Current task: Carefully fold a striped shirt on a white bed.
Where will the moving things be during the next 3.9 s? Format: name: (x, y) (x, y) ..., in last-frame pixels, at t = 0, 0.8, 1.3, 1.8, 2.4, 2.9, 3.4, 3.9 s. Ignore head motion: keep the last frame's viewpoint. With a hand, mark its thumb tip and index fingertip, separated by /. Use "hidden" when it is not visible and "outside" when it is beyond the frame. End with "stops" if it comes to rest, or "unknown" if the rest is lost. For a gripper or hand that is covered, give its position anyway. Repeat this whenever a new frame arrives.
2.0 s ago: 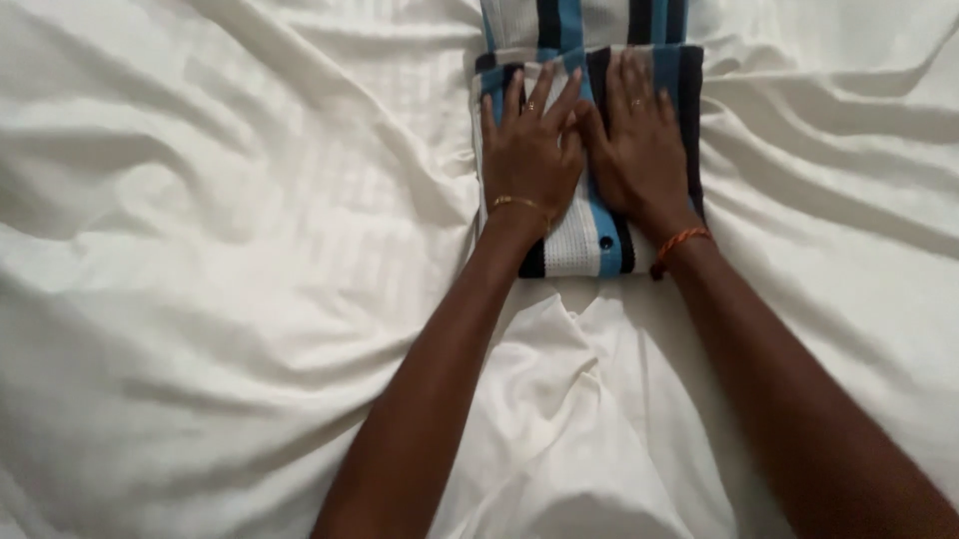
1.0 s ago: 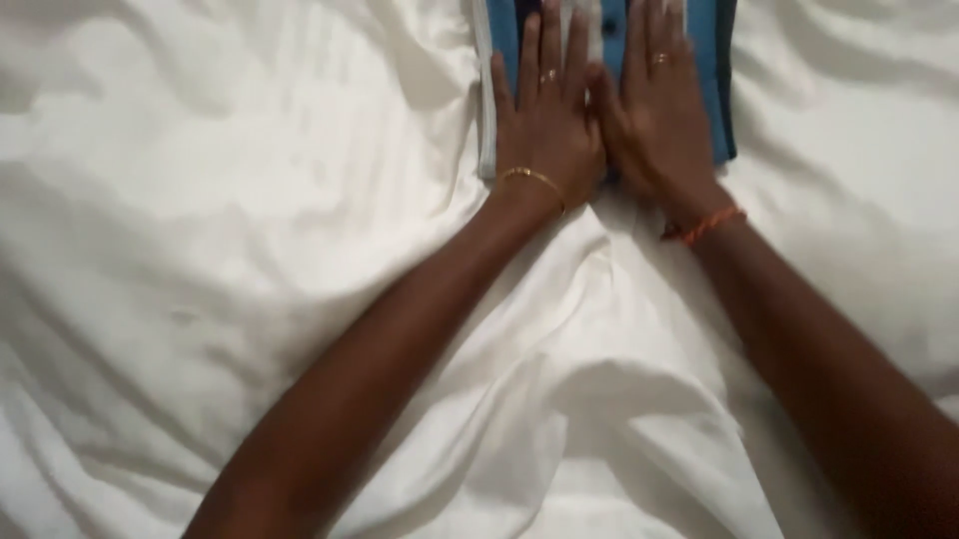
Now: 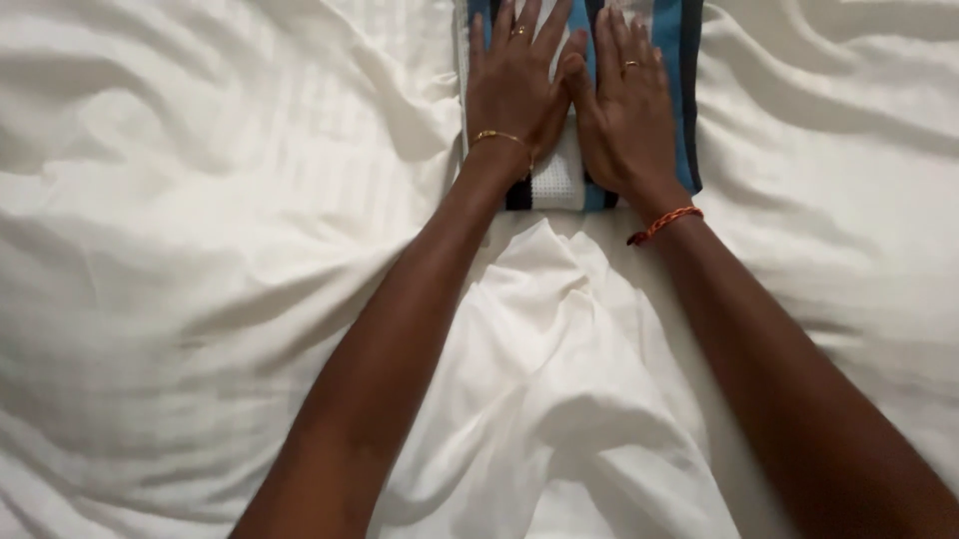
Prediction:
left hand: (588, 54)/outside (563, 49)/outside (559, 48)/outside (564, 87)/(544, 11) (553, 205)/(517, 133) (572, 88)/(525, 17) (570, 22)/outside (567, 124)/(543, 53)
right hand: (573, 70)/(604, 9) (562, 50)/outside (554, 58)/outside (570, 92)/(620, 16) (584, 178)/(607, 107) (589, 106)/(613, 35) (576, 2)/outside (593, 109)/(640, 42)

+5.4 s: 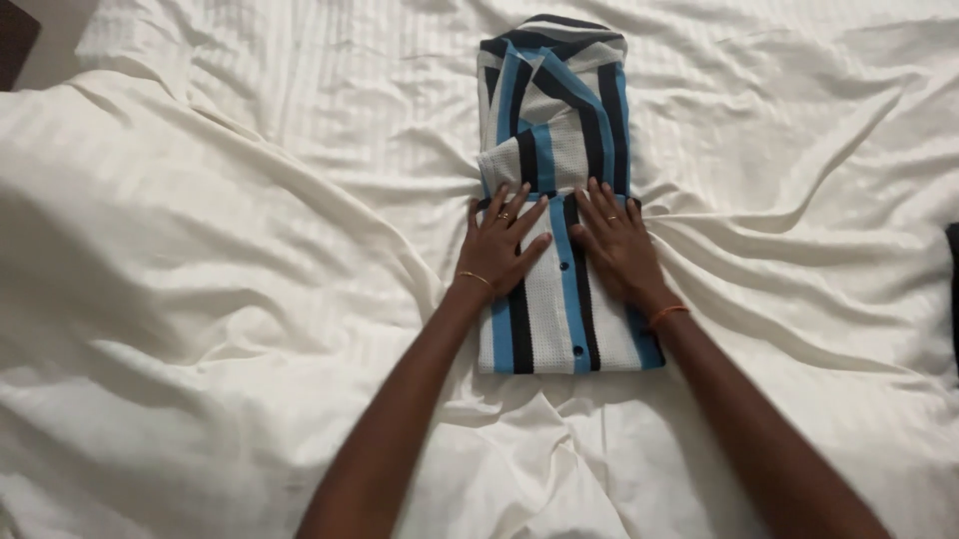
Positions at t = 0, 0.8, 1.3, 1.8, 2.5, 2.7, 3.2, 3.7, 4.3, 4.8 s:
blue, black and white striped shirt: (560, 204) (560, 204) (584, 294) (578, 324) (559, 272) (568, 286) (683, 245) (579, 399) (577, 386) (577, 386)
left hand: (546, 235)/(539, 194) (512, 255)/(549, 231) (511, 332)/(557, 302) (512, 375)/(523, 352) (498, 264)/(452, 263) (511, 247)/(482, 260) (538, 302)/(530, 264) (477, 358)/(493, 343) (570, 288)/(561, 242) (610, 414)/(574, 343)
right hand: (580, 230)/(583, 190) (626, 271)/(597, 237) (662, 336)/(627, 305) unknown

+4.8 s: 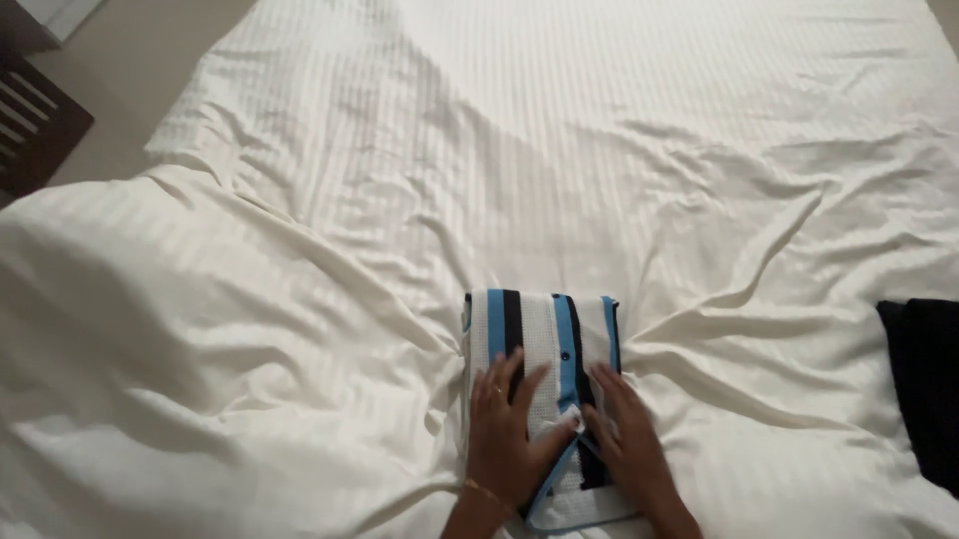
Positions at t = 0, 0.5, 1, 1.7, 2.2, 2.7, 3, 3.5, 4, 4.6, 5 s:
blue, black and white striped shirt: (545, 401) (545, 401) (545, 401) (545, 401) (545, 401) (545, 401) (550, 384) (557, 359) (553, 374) (546, 357) (546, 357)
left hand: (570, 420)/(544, 365) (554, 444)/(562, 416) (560, 454)/(558, 434) (554, 444)/(557, 430) (539, 427)/(522, 422) (530, 387)/(483, 353) (537, 387)/(480, 347) (532, 337)/(485, 310) (528, 352)/(503, 306) (562, 316)/(552, 278) (560, 272)/(554, 245)
right hand: (588, 409)/(597, 367) (589, 459)/(589, 420) (575, 462)/(577, 441) (552, 396)/(561, 393) (547, 409)/(569, 434) (548, 381)/(598, 371) (552, 378)/(608, 363) (563, 347)/(621, 329) (561, 356)/(636, 312) (568, 314)/(585, 280) (565, 272)/(579, 245)

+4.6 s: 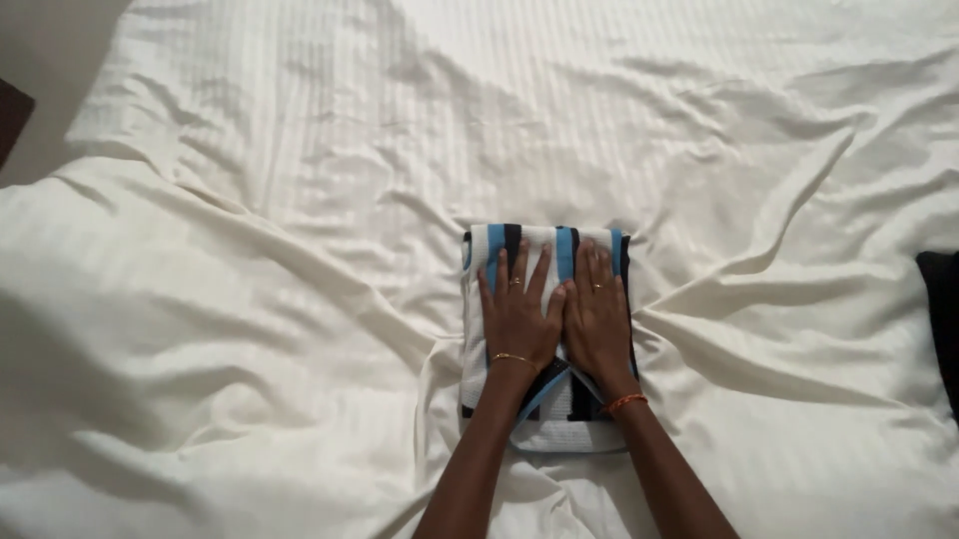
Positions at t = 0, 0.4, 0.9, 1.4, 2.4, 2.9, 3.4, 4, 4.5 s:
blue, black and white striped shirt: (548, 335) (548, 335) (548, 335) (548, 335) (548, 335) (548, 335) (548, 335) (545, 339) (573, 357)
left hand: (562, 287)/(548, 243) (556, 234)/(546, 202) (555, 258)/(537, 219) (548, 310)/(519, 264) (547, 348)/(528, 300) (531, 337)/(509, 294) (498, 370)/(445, 345) (493, 396)/(475, 380) (475, 321)/(449, 339)
right hand: (570, 285)/(586, 242) (562, 233)/(577, 199) (564, 257)/(590, 221) (579, 307)/(602, 268) (565, 327)/(578, 284) (606, 318)/(620, 279) (638, 321)/(672, 307) (537, 293)/(558, 237) (617, 314)/(635, 273)

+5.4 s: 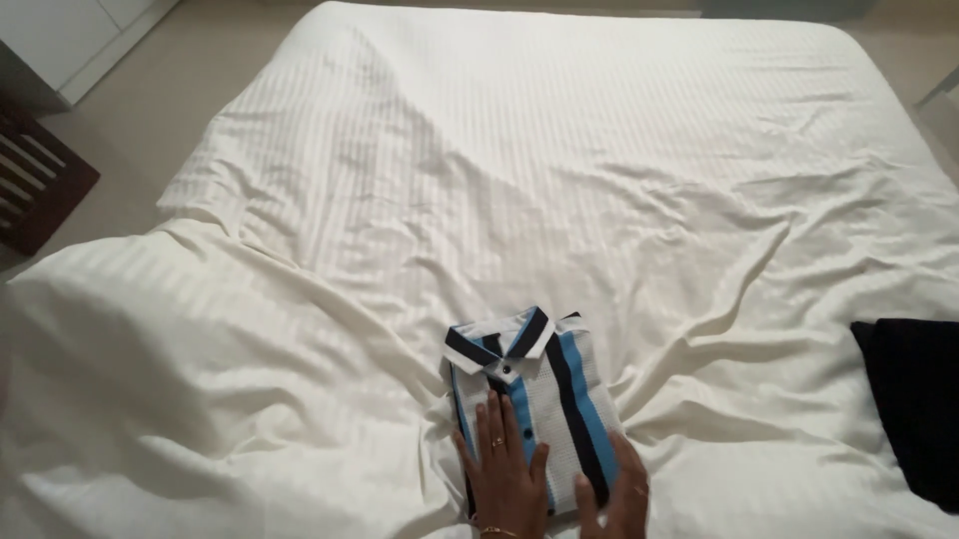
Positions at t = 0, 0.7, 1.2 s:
left hand: (542, 438)/(499, 395) (525, 376)/(482, 345) (528, 376)/(475, 345)
right hand: (586, 473)/(622, 438) (536, 368)/(560, 334) (536, 365)/(560, 336)

